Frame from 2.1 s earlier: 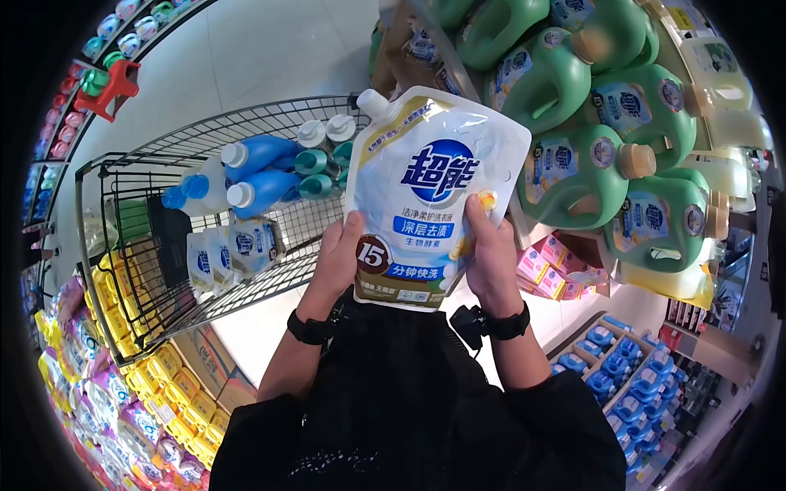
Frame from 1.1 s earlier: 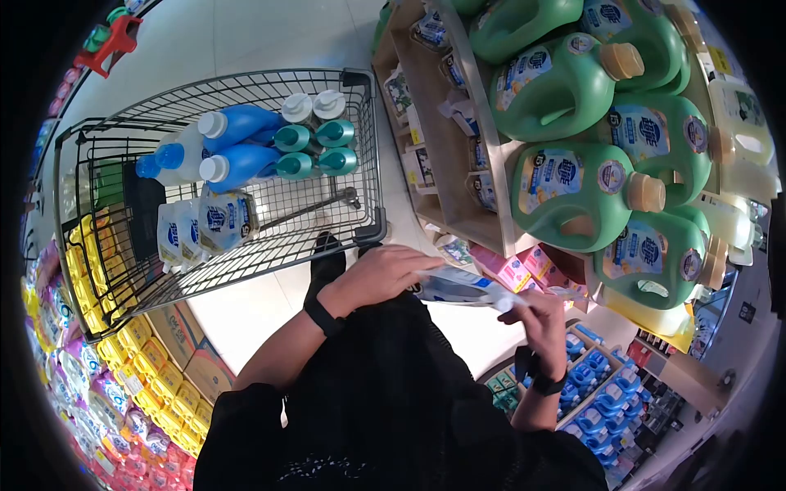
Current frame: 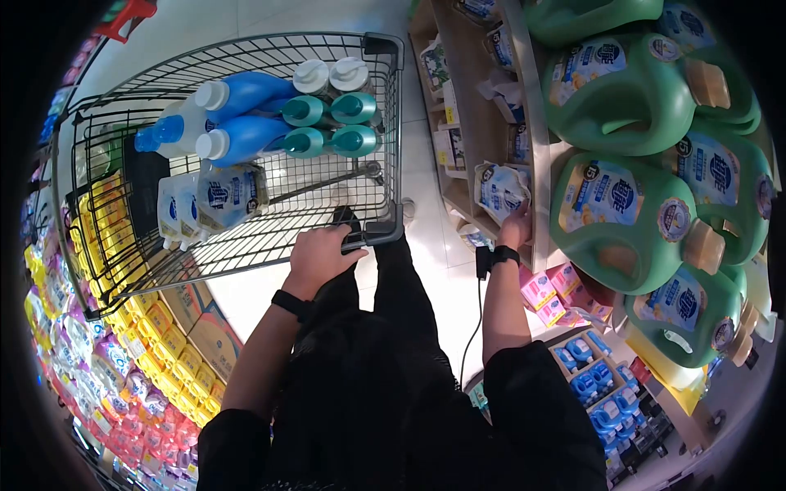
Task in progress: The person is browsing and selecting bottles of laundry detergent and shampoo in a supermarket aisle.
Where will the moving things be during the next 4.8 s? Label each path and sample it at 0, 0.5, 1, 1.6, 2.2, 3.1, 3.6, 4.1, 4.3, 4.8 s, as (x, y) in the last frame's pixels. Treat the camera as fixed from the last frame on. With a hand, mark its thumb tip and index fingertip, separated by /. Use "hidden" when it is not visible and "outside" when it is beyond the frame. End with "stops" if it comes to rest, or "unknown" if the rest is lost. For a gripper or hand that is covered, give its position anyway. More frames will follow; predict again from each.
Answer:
white detergent refill pouch: (188, 206) (188, 206) (188, 206) (195, 168) (205, 149) (91, 125) (95, 74) (218, 8) (281, 21) (455, 201)
left hand: (365, 255)/(347, 235) (363, 250)/(348, 235) (366, 225)/(356, 208) (213, 177)/(201, 183) (221, 152)/(218, 151) (55, 166)/(55, 157) (61, 182)/(77, 108) (165, 95)/(200, 89) (198, 106)/(234, 99) (407, 205)/(409, 198)
right hand: (525, 202)/(531, 204) (497, 211)/(514, 205) (402, 195)/(410, 178) (412, 130)/(420, 131) (419, 85)/(427, 92) (124, 117)/(116, 91) (133, 25)/(156, 4) outside outside (496, 220)/(500, 209)

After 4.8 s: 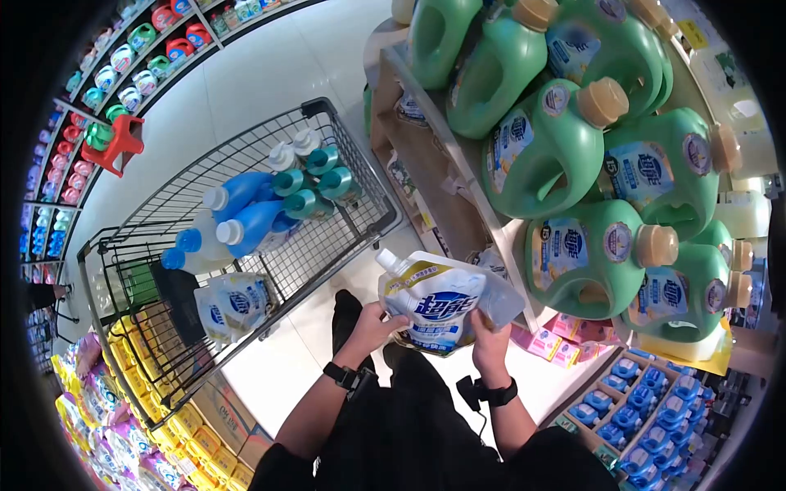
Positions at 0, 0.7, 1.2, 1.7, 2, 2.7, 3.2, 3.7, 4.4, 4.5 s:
white detergent refill pouch: (440, 304) (460, 231) (474, 213) stops
white detergent refill pouch: (214, 313) (214, 313) (214, 313) (214, 313) (214, 313) (214, 313) (223, 311) (222, 311) (230, 281) (244, 272)
left hand: (407, 317)/(407, 310) (432, 267)/(423, 236) (435, 263)/(441, 235) (428, 268)/(430, 243) (416, 281)/(417, 257) (224, 344)/(221, 337) (222, 310)/(216, 317) (223, 304)/(220, 310) (169, 319)/(157, 324) (170, 317)/(157, 321)
right hand: (472, 309)/(474, 299) (468, 246)/(471, 242) (483, 226)/(485, 224) (456, 245)/(473, 242) (435, 279)/(451, 267) (319, 312)/(317, 304) (307, 260)/(313, 261) (307, 258)/(313, 261) (211, 274)/(204, 228) (215, 273)/(210, 239)

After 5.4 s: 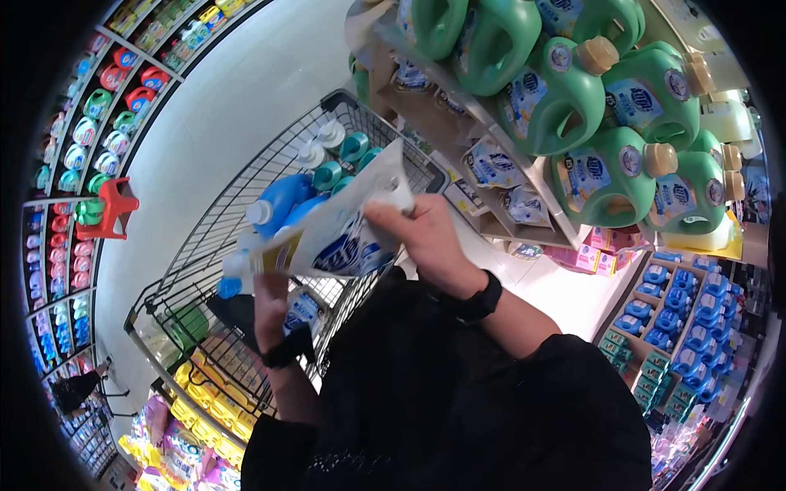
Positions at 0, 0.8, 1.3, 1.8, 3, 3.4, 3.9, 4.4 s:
white detergent refill pouch: (340, 231) (374, 201) (366, 206) (373, 207) (364, 202) (369, 200) (377, 192) (316, 235)
left hand: (291, 279)/(285, 230) (346, 262)/(348, 256) (323, 271)/(340, 272) (328, 272)/(344, 273) (317, 263)/(336, 259) (321, 264)/(341, 260) (319, 249)/(341, 247) (284, 253)/(302, 229)
right hand: (381, 198)/(370, 205) (423, 172)/(403, 173) (422, 214)/(402, 187) (413, 242)/(402, 185) (396, 236)/(380, 197) (416, 201)/(391, 193) (425, 196)/(397, 208) (315, 312)/(287, 265)

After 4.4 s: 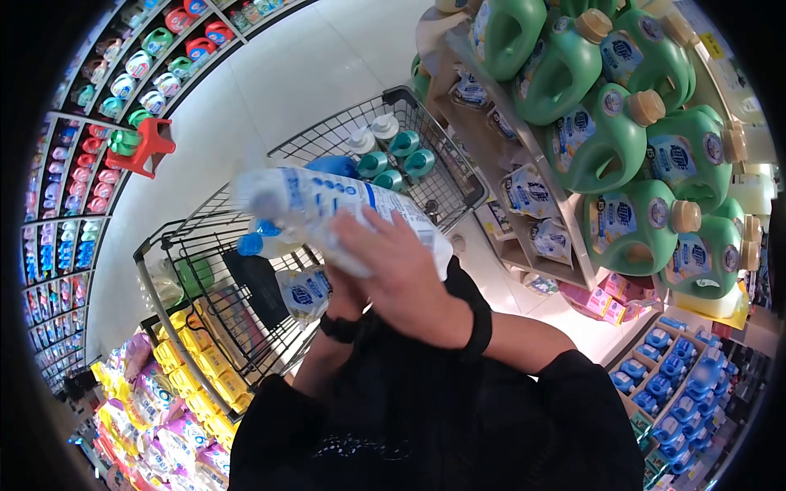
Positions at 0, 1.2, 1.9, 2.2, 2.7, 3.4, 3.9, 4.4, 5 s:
white detergent refill pouch: (350, 218) (329, 231) (368, 185) (422, 180) (545, 197) (497, 166) (493, 133) (500, 137) (500, 137)
left hand: (320, 225)/(341, 208) (290, 229)/(308, 214) (341, 207)/(369, 200) (400, 202)/(409, 193) (423, 263)/(410, 240) (411, 272)/(407, 260) (406, 271)/(408, 256) (408, 271)/(404, 261) (417, 366)/(421, 359)
right hand: (342, 282)/(330, 229) (396, 303)/(376, 253) (393, 231)/(403, 195) (455, 222)/(451, 203) (549, 240)/(549, 231) (504, 180)/(508, 182) (507, 149)/(515, 152) (494, 191)/(492, 194) (570, 289)/(569, 288)

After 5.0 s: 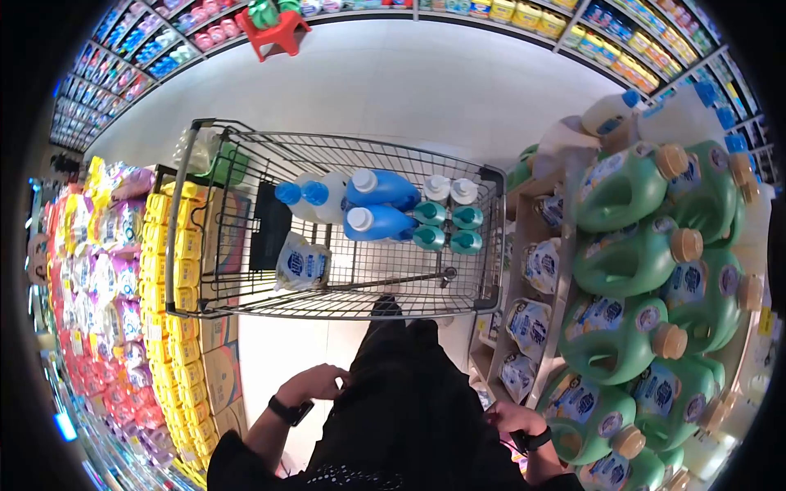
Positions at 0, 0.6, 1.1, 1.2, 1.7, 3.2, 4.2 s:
left hand: (337, 393)/(344, 390) (316, 416)/(319, 406) (303, 397)/(306, 393) (307, 400)/(309, 395) (315, 410)/(316, 398) (297, 391)/(308, 370) (299, 382)/(298, 376)
right hand: (496, 425)/(497, 424) (484, 445)/(480, 439) (478, 448)/(478, 444) (475, 449)/(477, 444) (471, 446)/(477, 442) (459, 466)/(455, 466) (478, 440)/(468, 436)

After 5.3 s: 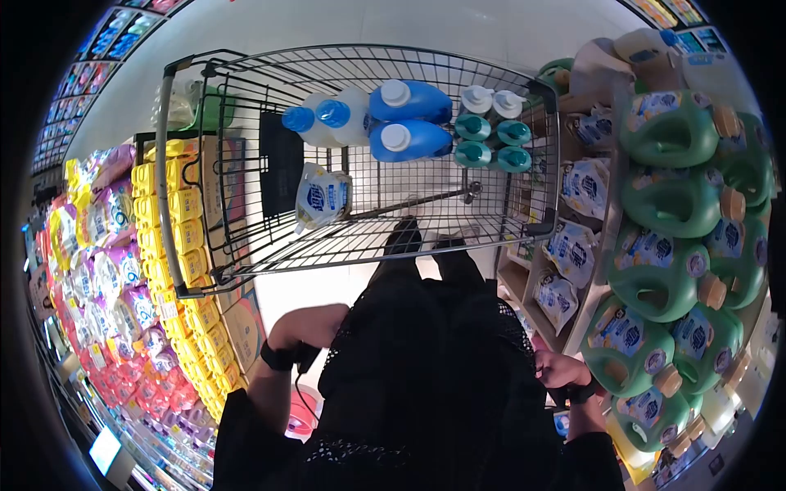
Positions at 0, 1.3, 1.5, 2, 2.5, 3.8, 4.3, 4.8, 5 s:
white detergent refill pouch: (322, 196) (366, 188) (401, 227) (447, 261) (442, 223) (545, 178) (540, 180) (533, 169) (525, 161)
left hand: (349, 324)/(352, 322) (348, 199)/(333, 211) (379, 243)/(374, 253) (469, 430)/(670, 369) (355, 26)/(487, 87) (431, 199)/(481, 181) (411, 181)/(483, 178) (419, 178)/(472, 166) (432, 157)/(477, 156)
right hand: (533, 384)/(535, 373) (527, 287)/(525, 279) (501, 271)/(516, 230) (569, 307)/(537, 225) (563, 316)/(534, 246) (581, 354)/(583, 283) (575, 349)/(577, 282) (545, 335)/(561, 252) (554, 306)/(577, 244)

